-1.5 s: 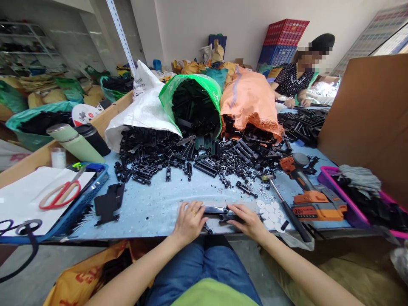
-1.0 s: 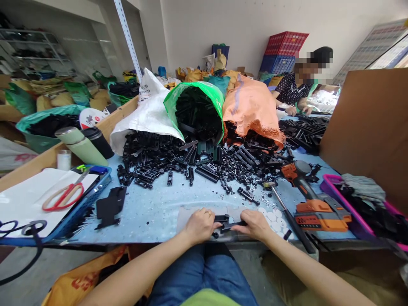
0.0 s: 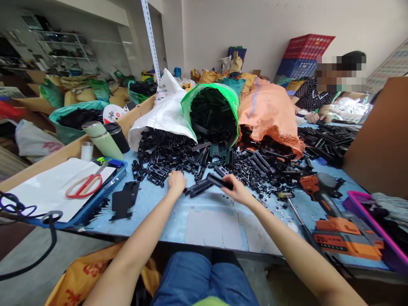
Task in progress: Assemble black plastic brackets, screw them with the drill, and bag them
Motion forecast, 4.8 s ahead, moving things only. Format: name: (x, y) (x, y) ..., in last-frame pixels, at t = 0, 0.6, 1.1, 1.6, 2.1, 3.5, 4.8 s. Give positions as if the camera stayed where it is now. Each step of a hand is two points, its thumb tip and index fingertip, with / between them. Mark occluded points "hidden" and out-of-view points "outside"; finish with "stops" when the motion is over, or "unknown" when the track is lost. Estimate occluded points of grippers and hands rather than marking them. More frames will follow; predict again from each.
black plastic bracket base: (219, 181) (219, 221) (226, 220) stops
short black plastic link: hidden (193, 200) (207, 217) (212, 226) (217, 221) (395, 207) hidden
left hand: (186, 176)/(181, 174) (190, 189)/(200, 188) (209, 202)/(210, 205) (217, 212)/(220, 214) (214, 203)/(211, 206) (173, 175)/(172, 171) (182, 204)/(180, 198)
right hand: (223, 189)/(222, 181) (217, 224)/(213, 210) (216, 210)/(216, 210) (219, 218)/(222, 222) (221, 213)/(220, 206) (377, 203)/(388, 191) (219, 209)/(215, 202)

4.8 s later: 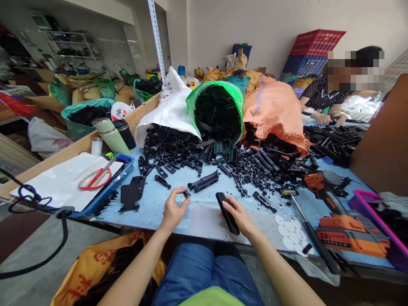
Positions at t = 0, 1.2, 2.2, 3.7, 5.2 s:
black plastic bracket base: (228, 213) (227, 216) (215, 218) (230, 217) (230, 216)
short black plastic link: (186, 194) (215, 212) hidden (221, 229) (223, 228)
left hand: (188, 197)/(186, 192) (217, 209)/(217, 194) (244, 216)/(242, 217) (253, 180)/(253, 180) (226, 222)/(229, 210)
right hand: (224, 203)/(220, 196) (234, 195)/(231, 185) (248, 230)/(244, 219) (249, 236)/(248, 228) (241, 217)/(238, 215)

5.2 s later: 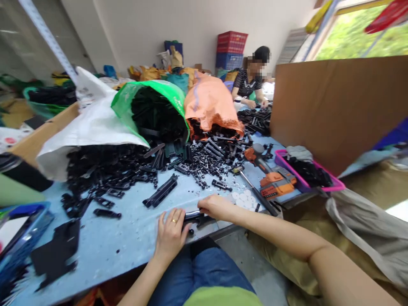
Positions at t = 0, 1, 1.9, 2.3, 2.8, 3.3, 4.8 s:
black plastic bracket base: (193, 215) (196, 247) (172, 189) stops
long black plastic bracket arm: (207, 221) (210, 252) hidden hidden hidden hidden hidden
black plastic bracket base: hidden hidden hidden (180, 164) (181, 206) (187, 201) (176, 220)
short black plastic link: (107, 213) (107, 213) (107, 213) (110, 215) (152, 211) (171, 203) hidden
left hand: (189, 222)/(190, 210) (189, 232)/(187, 241) (176, 192)/(176, 183) (111, 203)/(100, 210) (156, 209)/(159, 205) (169, 209)/(170, 196) (195, 214)/(198, 206)
right hand: (202, 212)/(199, 210) (214, 243)/(217, 232) (181, 154)/(186, 152) (176, 165)/(180, 159) (183, 210)/(179, 202) (184, 210)/(178, 196) (215, 225)/(217, 219)

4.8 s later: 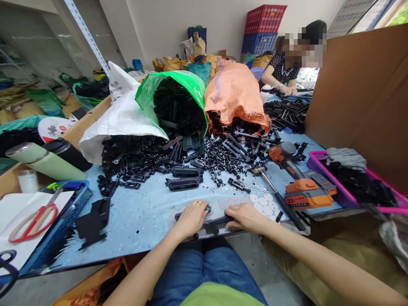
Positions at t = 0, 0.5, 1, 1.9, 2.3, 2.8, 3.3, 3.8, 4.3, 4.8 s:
black plastic bracket base: (189, 214) (188, 215) (186, 219) (211, 212) (205, 212) (204, 212) (205, 211) (206, 216) (212, 252) (189, 208)
long black plastic bracket arm: (221, 222) (221, 222) (217, 216) (233, 217) (233, 217) (233, 217) (233, 217) (232, 215) (235, 251) hidden
left hand: (208, 212)/(211, 204) (208, 211)/(211, 205) (217, 225)/(209, 209) (228, 174)/(226, 176) (183, 207)/(183, 211) (187, 209)/(185, 216) (188, 211)/(187, 207) (222, 225)/(218, 211) (196, 235)/(202, 240) (197, 216)/(195, 201)
right hand: (228, 227)/(231, 220) (224, 226)/(229, 218) (220, 220)/(224, 215) (247, 178)/(248, 176) (240, 175)/(240, 173) (222, 207)/(222, 209) (224, 221)/(217, 209) (226, 224)/(218, 211) (231, 239)/(231, 236) (193, 162)/(196, 155)

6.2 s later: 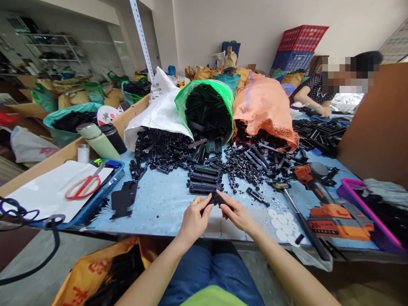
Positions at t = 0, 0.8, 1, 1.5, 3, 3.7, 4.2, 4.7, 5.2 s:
black plastic bracket base: (220, 201) (218, 214) (221, 215) (215, 213) (225, 214) (222, 213) (223, 214) (228, 215) (221, 216)
short black plastic link: (209, 201) (205, 214) (208, 214) hidden (215, 223) (214, 223) (215, 224) (219, 229) hidden
long black plastic bracket arm: hidden hidden (259, 157) (249, 207) (253, 225) stops
left hand: (212, 205)/(214, 194) (204, 206)/(200, 198) (205, 213)/(210, 196) (225, 215)/(229, 212) (237, 164)/(238, 164) (206, 203)/(206, 205) (212, 210)/(214, 206) (227, 221)/(229, 208) (238, 231)/(235, 215)
right hand: (221, 206)/(215, 192) (249, 165)/(250, 158) (259, 156)/(264, 152) (249, 213)/(249, 206) (257, 201)/(256, 199) (259, 181)/(260, 179) (242, 212)/(242, 211) (242, 222)/(238, 215) (245, 231)/(239, 214)

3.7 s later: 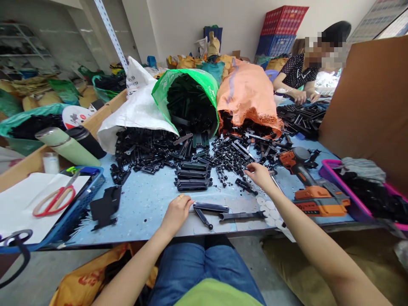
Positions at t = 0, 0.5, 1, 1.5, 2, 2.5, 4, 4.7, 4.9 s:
black plastic bracket base: (211, 207) (213, 209) (217, 209) (212, 210) (211, 210) (199, 213) (214, 223) (211, 220) (215, 219)
left hand: (192, 201)/(193, 202) (199, 207)/(202, 203) (215, 216)/(216, 203) (227, 223)/(223, 208) (229, 226)/(223, 209) (205, 221)/(203, 227) (211, 202)/(215, 225) (214, 205)/(217, 228) (217, 206)/(218, 228)
right hand: (245, 171)/(247, 169) (229, 205)/(229, 204) (230, 214)/(225, 208) (234, 222)/(227, 207) (236, 222)/(227, 210) (198, 219)/(188, 209) (237, 202)/(242, 224) (233, 198)/(240, 222) (234, 197)/(240, 222)

